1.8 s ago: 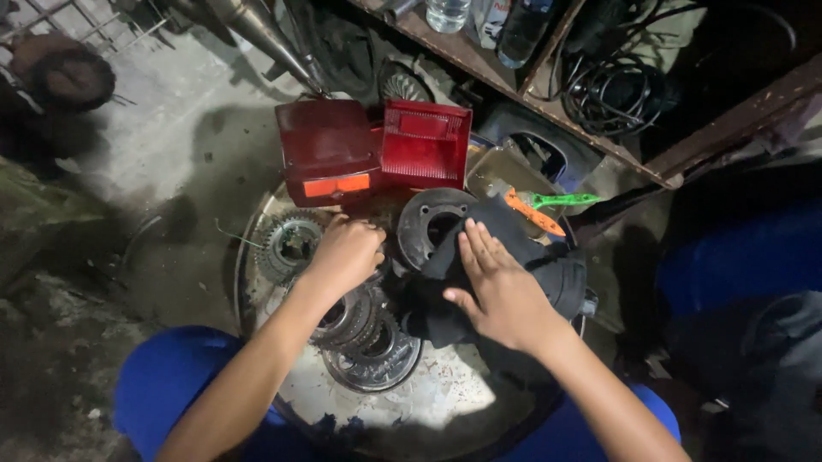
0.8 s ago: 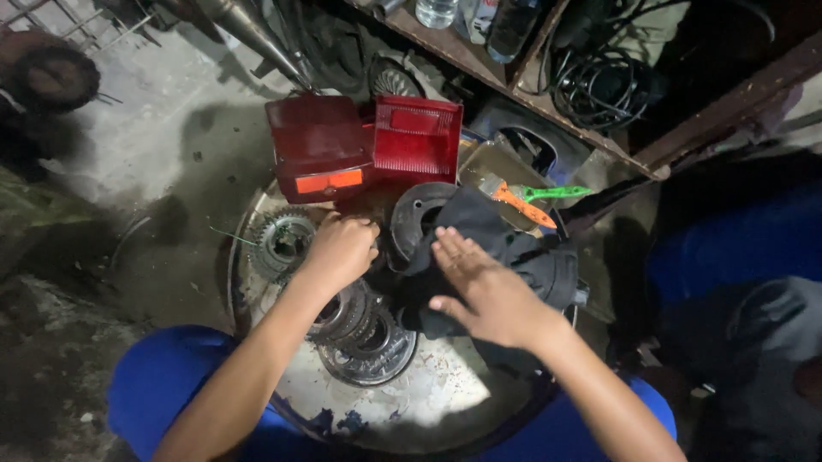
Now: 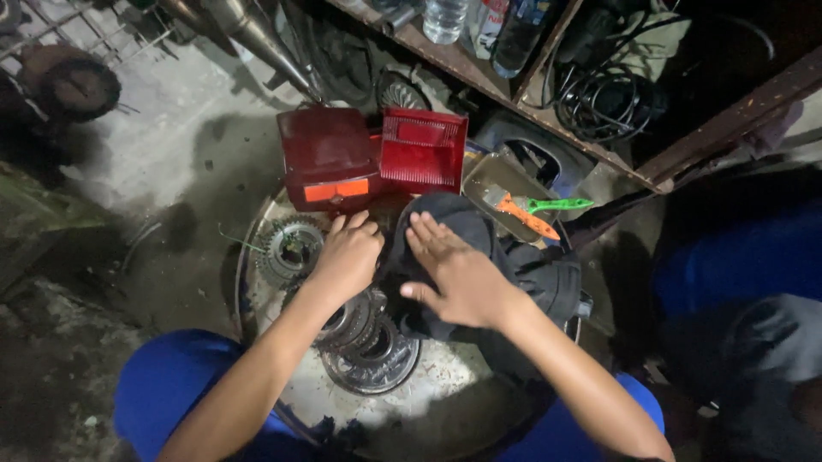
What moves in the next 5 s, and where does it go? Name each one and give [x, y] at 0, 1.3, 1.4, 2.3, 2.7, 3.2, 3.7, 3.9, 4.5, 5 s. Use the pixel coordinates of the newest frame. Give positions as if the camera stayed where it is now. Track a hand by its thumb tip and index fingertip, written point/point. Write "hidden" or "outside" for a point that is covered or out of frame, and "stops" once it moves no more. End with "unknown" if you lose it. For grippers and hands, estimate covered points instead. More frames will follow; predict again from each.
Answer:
dark gray cloth rag: [488, 280] [494, 290] [495, 293] [484, 271] [500, 279] [493, 297] [486, 284] [483, 273] [498, 288] [492, 300]
right hand: [399, 291]/[409, 232] [425, 253]/[435, 207] [429, 247]/[447, 201] [409, 309]/[417, 249] [446, 327]/[465, 264] [438, 273]/[456, 218] [404, 275]/[414, 217] [399, 296]/[408, 234] [456, 322]/[465, 267] [444, 274]/[456, 224]

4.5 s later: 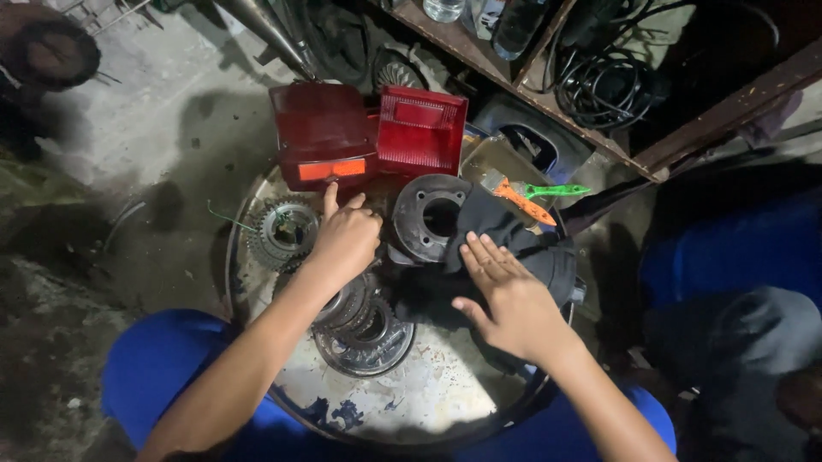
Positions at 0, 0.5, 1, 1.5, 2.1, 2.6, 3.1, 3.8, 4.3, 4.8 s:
dark gray cloth rag: [496, 272] [489, 283] [488, 272] [491, 256] [497, 284] [488, 285] [490, 265] [497, 274] [491, 287] [487, 259]
right hand: [452, 305]/[463, 250] [442, 257]/[454, 207] [405, 248]/[409, 202] [425, 302]/[418, 245] [467, 267]/[470, 219] [425, 229]/[428, 187] [397, 259]/[396, 210] [456, 304]/[451, 262] [441, 231]/[445, 190] [392, 267]/[400, 210]

